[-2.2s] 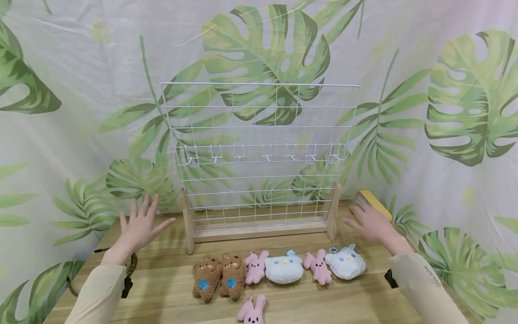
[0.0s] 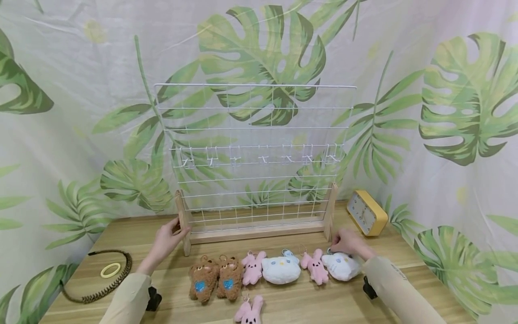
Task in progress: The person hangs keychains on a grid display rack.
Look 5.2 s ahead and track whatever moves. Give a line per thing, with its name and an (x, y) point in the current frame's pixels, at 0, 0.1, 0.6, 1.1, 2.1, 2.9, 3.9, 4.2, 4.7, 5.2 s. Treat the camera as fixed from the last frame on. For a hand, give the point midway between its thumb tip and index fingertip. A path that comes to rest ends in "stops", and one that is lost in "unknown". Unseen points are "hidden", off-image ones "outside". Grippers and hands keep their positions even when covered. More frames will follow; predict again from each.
white cat plush keychain: (341, 266) (341, 266) (344, 267) (347, 269) (344, 240) (336, 193) (333, 190) stops
right hand: (323, 248) (325, 248) (326, 245) (333, 237) (338, 209) (334, 162) (328, 159) (332, 163) (326, 200) (301, 238)

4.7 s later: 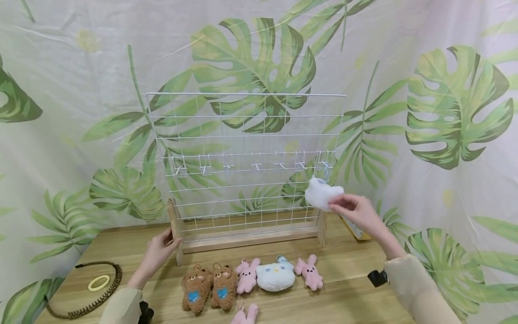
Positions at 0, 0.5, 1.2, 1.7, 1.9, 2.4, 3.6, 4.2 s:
pink bunny plush keychain: (310, 273) (310, 273) (310, 273) (310, 274) (312, 274) (313, 272) (303, 208) (302, 198)
right hand: (318, 205) (295, 243) (290, 252) (292, 250) (295, 246) (300, 238) (299, 175) (296, 165)

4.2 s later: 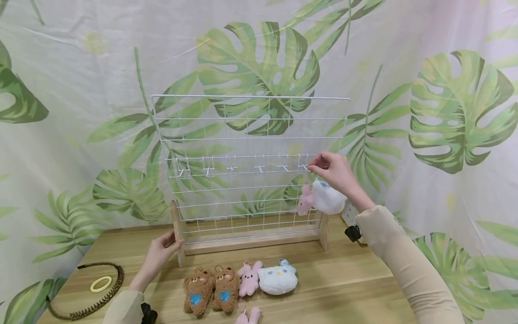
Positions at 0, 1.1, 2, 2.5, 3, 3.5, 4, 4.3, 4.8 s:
right hand: (299, 167) (287, 220) (275, 255) (274, 255) (269, 253) (269, 254) (270, 252) (270, 250) (273, 243)

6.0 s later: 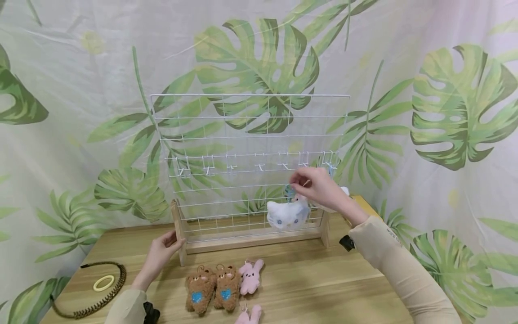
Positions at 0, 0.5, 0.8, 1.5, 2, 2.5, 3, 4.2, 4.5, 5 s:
white cat plush keychain: (287, 215) (286, 197) (284, 197) stops
pink bunny plush keychain: (250, 277) (250, 277) (250, 277) (250, 277) (250, 277) (250, 277) (250, 277) (255, 274) (260, 257) (261, 230)
right hand: (282, 186) (281, 165) (279, 166) (282, 167) (265, 222) (248, 252) (244, 260) (251, 244) (252, 237) (255, 207)

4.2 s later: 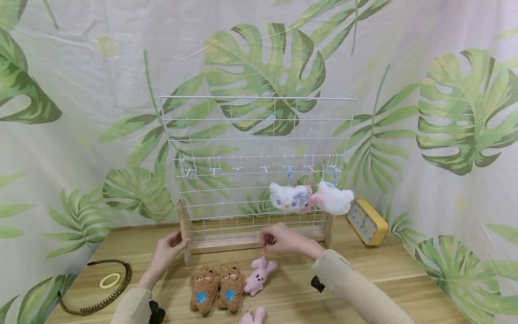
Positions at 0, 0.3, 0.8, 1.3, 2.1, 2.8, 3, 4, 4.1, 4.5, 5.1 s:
pink bunny plush keychain: (259, 275) (264, 258) (266, 231) (263, 221) (264, 200) stops
right hand: (256, 245) (257, 238) (260, 208) (260, 185) (258, 168) (260, 175) (251, 197) (222, 262) (222, 260) (219, 260) (226, 243)

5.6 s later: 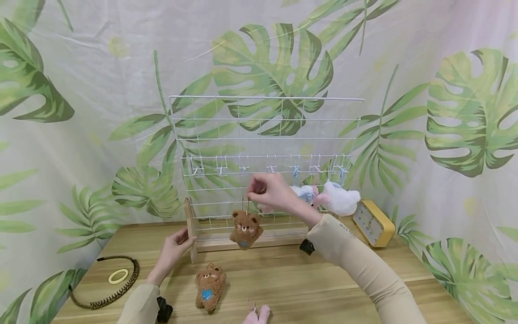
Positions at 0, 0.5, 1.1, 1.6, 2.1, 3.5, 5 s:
brown bear plush keychain: (246, 229) (248, 195) (244, 199) stops
brown bear plush keychain: (210, 289) (210, 289) (210, 289) (210, 289) (210, 289) (210, 288) (225, 202)
right hand: (239, 195) (238, 166) (242, 171) (224, 233) (207, 258) (206, 254) (212, 171)

